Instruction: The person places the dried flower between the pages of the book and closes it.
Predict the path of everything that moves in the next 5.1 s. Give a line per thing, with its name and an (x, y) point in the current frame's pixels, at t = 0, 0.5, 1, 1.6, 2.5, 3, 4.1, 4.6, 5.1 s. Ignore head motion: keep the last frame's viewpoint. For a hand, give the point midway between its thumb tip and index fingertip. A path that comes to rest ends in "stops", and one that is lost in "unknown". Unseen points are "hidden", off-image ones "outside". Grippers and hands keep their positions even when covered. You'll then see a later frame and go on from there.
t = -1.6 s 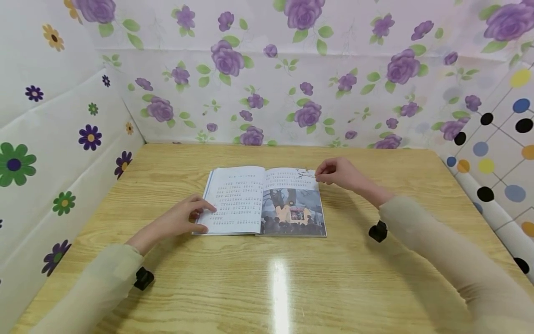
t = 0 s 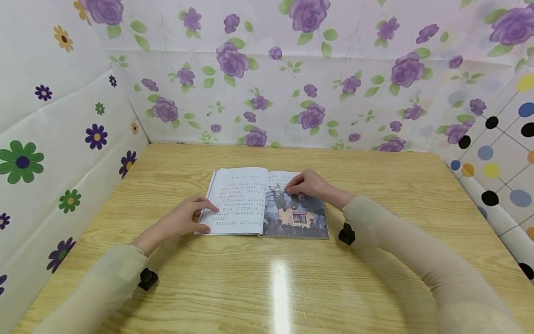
illustrated book with white cover: (264, 203) (264, 203) (264, 203) (265, 202) (265, 202) (264, 199) (274, 197) (289, 200) (291, 199)
left hand: (214, 220) (213, 219) (211, 214) (208, 209) (209, 209) (208, 202) (244, 154) (274, 154) (300, 160)
right hand: (283, 190) (285, 188) (309, 195) (318, 206) stops

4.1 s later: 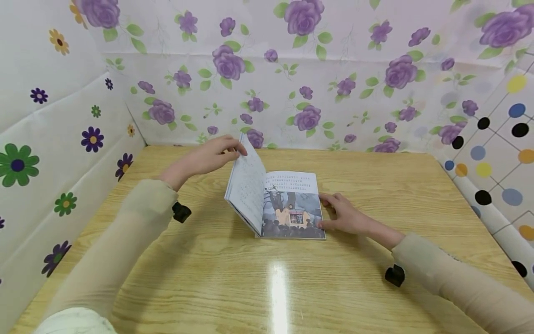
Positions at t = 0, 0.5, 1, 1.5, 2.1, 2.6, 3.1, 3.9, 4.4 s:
illustrated book with white cover: (271, 198) (286, 201) (287, 200) (290, 203) stops
left hand: (240, 155) (271, 156) (297, 161) (309, 176) (310, 184) (309, 185) (311, 185) (309, 185) (297, 186)

